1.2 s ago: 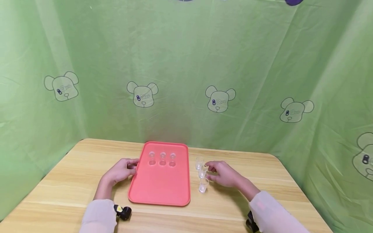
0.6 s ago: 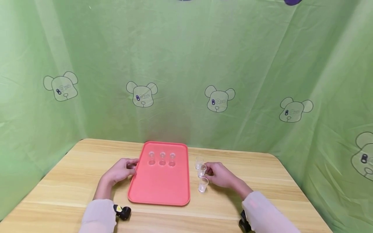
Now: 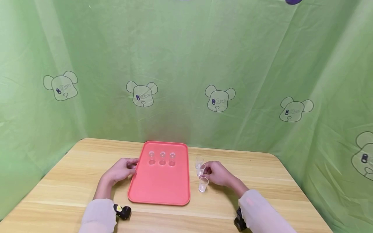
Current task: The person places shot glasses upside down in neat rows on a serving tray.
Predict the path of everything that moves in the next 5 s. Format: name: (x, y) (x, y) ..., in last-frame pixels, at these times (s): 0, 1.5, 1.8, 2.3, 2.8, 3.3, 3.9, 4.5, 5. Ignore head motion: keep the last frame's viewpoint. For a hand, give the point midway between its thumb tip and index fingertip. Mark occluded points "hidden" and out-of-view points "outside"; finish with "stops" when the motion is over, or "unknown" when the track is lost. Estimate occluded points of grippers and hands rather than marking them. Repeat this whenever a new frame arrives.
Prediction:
clear shot glass: (201, 170) (206, 166) (207, 160) (200, 153) (187, 151) (176, 153) (165, 157) (156, 162) (153, 164)
right hand: (210, 174) (216, 171) (216, 165) (208, 159) (196, 157) (186, 157) (175, 161) (166, 164) (165, 165)

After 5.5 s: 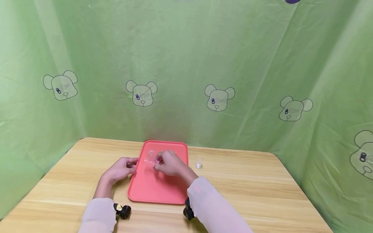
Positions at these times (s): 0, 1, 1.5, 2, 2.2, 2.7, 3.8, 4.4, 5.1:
right hand: (165, 164) (159, 164) (157, 164) (157, 165) (157, 165) (164, 161) (193, 167) (203, 174) (206, 180)

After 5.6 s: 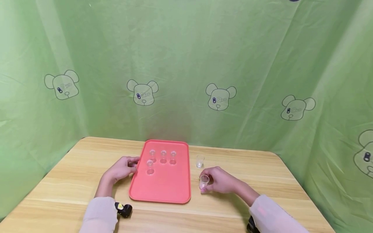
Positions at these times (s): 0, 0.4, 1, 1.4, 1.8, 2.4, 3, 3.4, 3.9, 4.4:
clear shot glass: (204, 183) (204, 182) (197, 177) (190, 171) (181, 169) (169, 165) (165, 163) (165, 161) (166, 161) (164, 164)
right hand: (210, 186) (212, 188) (205, 179) (199, 173) (190, 170) (180, 167) (175, 164) (176, 162) (176, 162) (173, 163)

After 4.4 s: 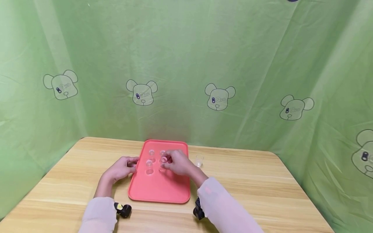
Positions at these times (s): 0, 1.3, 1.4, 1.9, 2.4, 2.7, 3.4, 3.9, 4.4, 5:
right hand: (172, 163) (170, 167) (170, 167) (177, 162) (191, 158) (197, 157) (206, 157) (206, 158) (204, 162) (206, 165)

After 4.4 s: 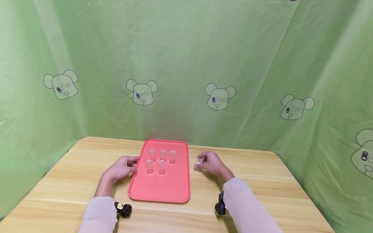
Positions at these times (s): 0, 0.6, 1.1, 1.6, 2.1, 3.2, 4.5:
clear shot glass: (199, 160) (199, 162) (200, 161) (197, 157) (192, 156) (182, 158) (174, 165)
right hand: (204, 162) (206, 164) (207, 163) (203, 160) (198, 160) (189, 159) (181, 159)

